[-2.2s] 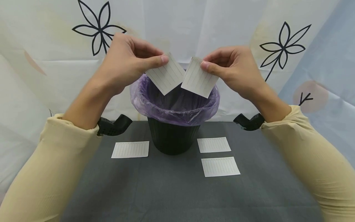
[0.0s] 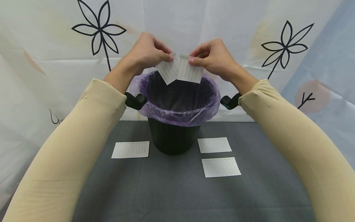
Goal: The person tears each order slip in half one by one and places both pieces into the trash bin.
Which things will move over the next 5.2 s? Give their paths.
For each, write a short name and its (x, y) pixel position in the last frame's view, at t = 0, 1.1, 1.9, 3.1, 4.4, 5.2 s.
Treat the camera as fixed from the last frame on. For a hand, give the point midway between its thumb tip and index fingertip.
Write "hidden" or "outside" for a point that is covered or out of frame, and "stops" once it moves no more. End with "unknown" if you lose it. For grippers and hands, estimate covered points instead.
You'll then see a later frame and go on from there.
torn half of lined paper slip: (191, 70) (189, 90) hidden hidden hidden hidden
left hand: (172, 57) (170, 62) (168, 74) (160, 127) (186, 161) (205, 163)
right hand: (188, 59) (188, 65) (195, 82) (209, 128) (217, 158) (229, 158)

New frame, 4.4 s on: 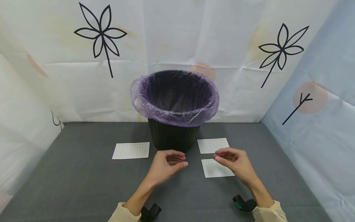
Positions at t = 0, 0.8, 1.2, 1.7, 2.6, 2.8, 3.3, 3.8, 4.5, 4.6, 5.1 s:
white lined order slip: (219, 168) (219, 168) (219, 168) (220, 167) (215, 171) (212, 170) (200, 171) (187, 165) (179, 165) stops
left hand: (186, 161) (205, 163) (207, 163) (206, 166) (207, 162) (206, 163) (194, 164) (181, 159) (176, 160) stops
right hand: (216, 158) (228, 158) (228, 158) (226, 162) (224, 164) (222, 164) (209, 165) (189, 160) (179, 160) stops

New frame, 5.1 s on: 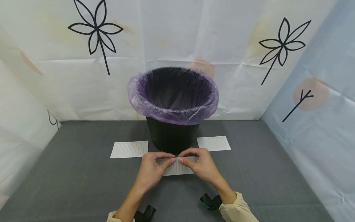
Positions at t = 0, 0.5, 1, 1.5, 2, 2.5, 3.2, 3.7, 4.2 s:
right hand: (177, 160) (178, 161) (177, 162) (176, 162) (176, 162) (175, 161) (179, 160) (182, 159) (183, 157)

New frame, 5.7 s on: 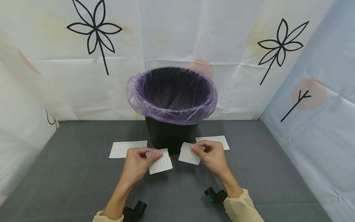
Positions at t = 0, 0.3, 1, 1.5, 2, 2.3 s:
white lined order slip: (160, 161) (161, 162) (159, 151) (155, 136) (155, 115) hidden
torn half of lined paper slip: (191, 154) (191, 155) (195, 149) (201, 135) (203, 118) hidden
left hand: (161, 155) (162, 156) (162, 145) (159, 128) (159, 108) unknown
right hand: (190, 149) (190, 150) (196, 143) (200, 128) (203, 112) unknown

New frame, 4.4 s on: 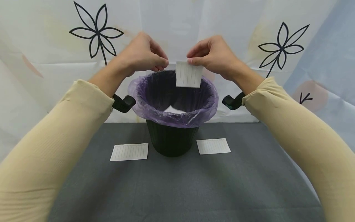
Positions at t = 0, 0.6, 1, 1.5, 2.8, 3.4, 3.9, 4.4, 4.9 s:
left hand: (167, 63) (167, 69) (164, 79) (160, 101) (164, 152) (162, 157) (145, 152) (118, 147) (116, 150)
right hand: (186, 60) (187, 67) (184, 84) (191, 104) (187, 152) (185, 155) (178, 159) (172, 164) (169, 167)

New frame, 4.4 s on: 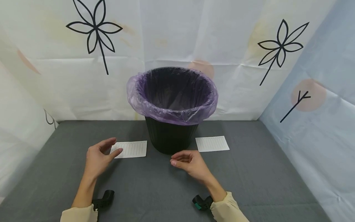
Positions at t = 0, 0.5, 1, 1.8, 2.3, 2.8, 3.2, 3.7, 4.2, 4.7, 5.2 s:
white lined order slip: (129, 149) (129, 149) (127, 151) (130, 160) (133, 165) (152, 167) (168, 167) (174, 166) (175, 168) stops
left hand: (117, 145) (114, 148) (115, 151) (120, 158) (126, 155) (147, 159) (163, 160) (171, 159) stops
right hand: (171, 162) (168, 165) (165, 168) (143, 158) (144, 158) (161, 159) (174, 158) stops

